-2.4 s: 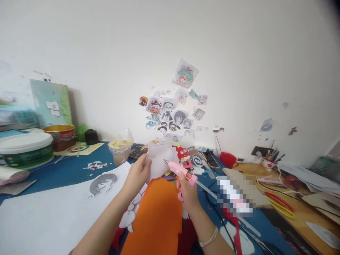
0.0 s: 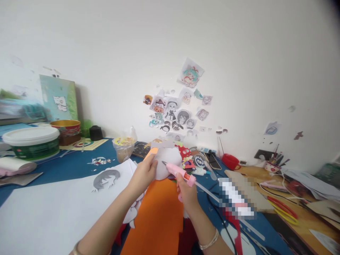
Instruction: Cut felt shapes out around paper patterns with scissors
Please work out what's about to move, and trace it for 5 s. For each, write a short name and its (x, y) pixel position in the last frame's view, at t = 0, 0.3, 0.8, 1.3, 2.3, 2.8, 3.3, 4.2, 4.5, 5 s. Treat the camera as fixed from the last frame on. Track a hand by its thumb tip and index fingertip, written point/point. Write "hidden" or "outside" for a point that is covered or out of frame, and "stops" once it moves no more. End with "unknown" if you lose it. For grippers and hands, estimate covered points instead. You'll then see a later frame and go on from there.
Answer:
white scalloped paper pattern: (166, 162) (167, 163) (162, 161) (163, 161) (163, 163) (161, 160) (163, 163) (160, 159) stops
pink hot glue gun: (181, 174) (180, 174) (186, 171) (188, 171) (186, 170) (187, 171) (186, 171) (184, 171) stops
left hand: (156, 160)/(160, 157) (158, 162)/(162, 159) (152, 159)/(155, 157) (152, 159)/(156, 158) (153, 160)/(157, 161) (151, 158)/(154, 159) (154, 160)/(158, 160) (149, 157)/(153, 158) (150, 157)/(154, 158) (153, 159)/(157, 159)
right hand: (176, 172)/(177, 182) (175, 174)/(177, 183) (182, 171)/(178, 178) (184, 168)/(184, 181) (183, 168)/(182, 180) (184, 169)/(182, 180) (182, 168)/(182, 179) stops

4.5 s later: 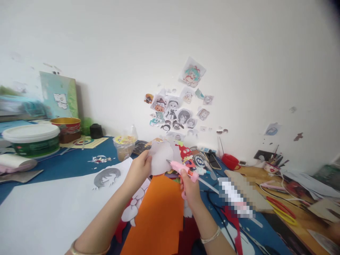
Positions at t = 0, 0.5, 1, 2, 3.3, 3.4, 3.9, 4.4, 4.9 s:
white scalloped paper pattern: (160, 158) (162, 160) (164, 154) (159, 201) (162, 204) (159, 210) (164, 208) (142, 170) (197, 220)
pink hot glue gun: (184, 170) (184, 170) (202, 168) (195, 166) (201, 165) (200, 165) (202, 163) (194, 175) hidden
orange felt sheet: (158, 215) (158, 215) (158, 215) (158, 215) (158, 215) (158, 215) (158, 214) (139, 178) (195, 217)
left hand: (151, 156)/(155, 157) (154, 158)/(158, 158) (150, 168)/(158, 158) (158, 222)/(164, 216) (159, 212)/(165, 208) (156, 192)/(156, 187) (168, 190)/(164, 190) (140, 156)/(139, 155) (196, 199)/(196, 199)
right hand: (181, 169)/(182, 181) (180, 169)/(183, 177) (201, 164)/(195, 174) (194, 163)/(190, 173) (201, 163)/(196, 171) (202, 163)/(196, 169) (200, 164)/(198, 168) (204, 177)/(200, 175) (202, 167)/(204, 164)

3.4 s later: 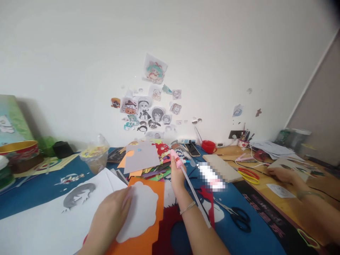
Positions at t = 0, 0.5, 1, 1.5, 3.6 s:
white scalloped paper pattern: (138, 211) (140, 208) (112, 180) (165, 209) (183, 217)
pink hot glue gun: (176, 159) (178, 156) (174, 169) hidden (175, 178)
orange felt sheet: (142, 218) (140, 215) (114, 187) (172, 206) (193, 211)
black-handled scissors: (236, 215) (236, 215) (236, 215) (236, 215) (225, 181)
left hand: (132, 196)/(133, 191) (141, 190)/(139, 191) (105, 167)/(108, 165) (161, 192)/(167, 191) (178, 212)/(171, 220)
right hand: (174, 157)/(172, 164) (175, 158)/(175, 162) (181, 168)/(178, 168) (177, 160)/(180, 157) (221, 189)/(220, 174)

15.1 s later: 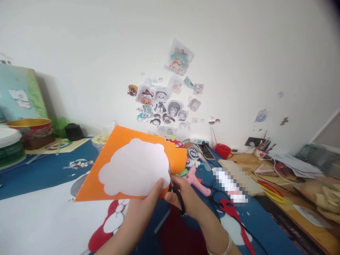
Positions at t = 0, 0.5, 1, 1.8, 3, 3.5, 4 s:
white scalloped paper pattern: hidden hidden (130, 172) (129, 171) (130, 170) (133, 169) (137, 165)
orange felt sheet: hidden hidden (125, 169) (124, 168) (125, 166) (127, 165) (134, 160)
right hand: (167, 197)/(156, 184) (165, 194)/(158, 189) (163, 195)/(157, 193) (163, 193)/(157, 192) (165, 196)/(162, 191) (167, 195)/(164, 192) (168, 190)/(166, 188)

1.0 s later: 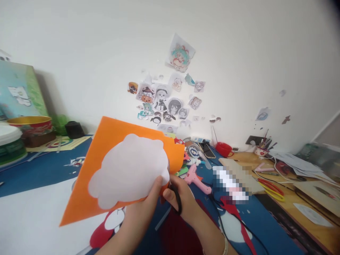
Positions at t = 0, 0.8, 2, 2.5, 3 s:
white scalloped paper pattern: (131, 170) (130, 169) (131, 168) (133, 167) (138, 163)
orange felt sheet: (125, 167) (124, 166) (125, 164) (127, 163) (135, 158)
black-handled scissors: (173, 189) (174, 190) (176, 189) (177, 188) (179, 186)
right hand: (164, 193)/(157, 191) (164, 192)/(157, 190) (166, 194)/(162, 189) (168, 193)/(165, 190) (169, 189)/(167, 186)

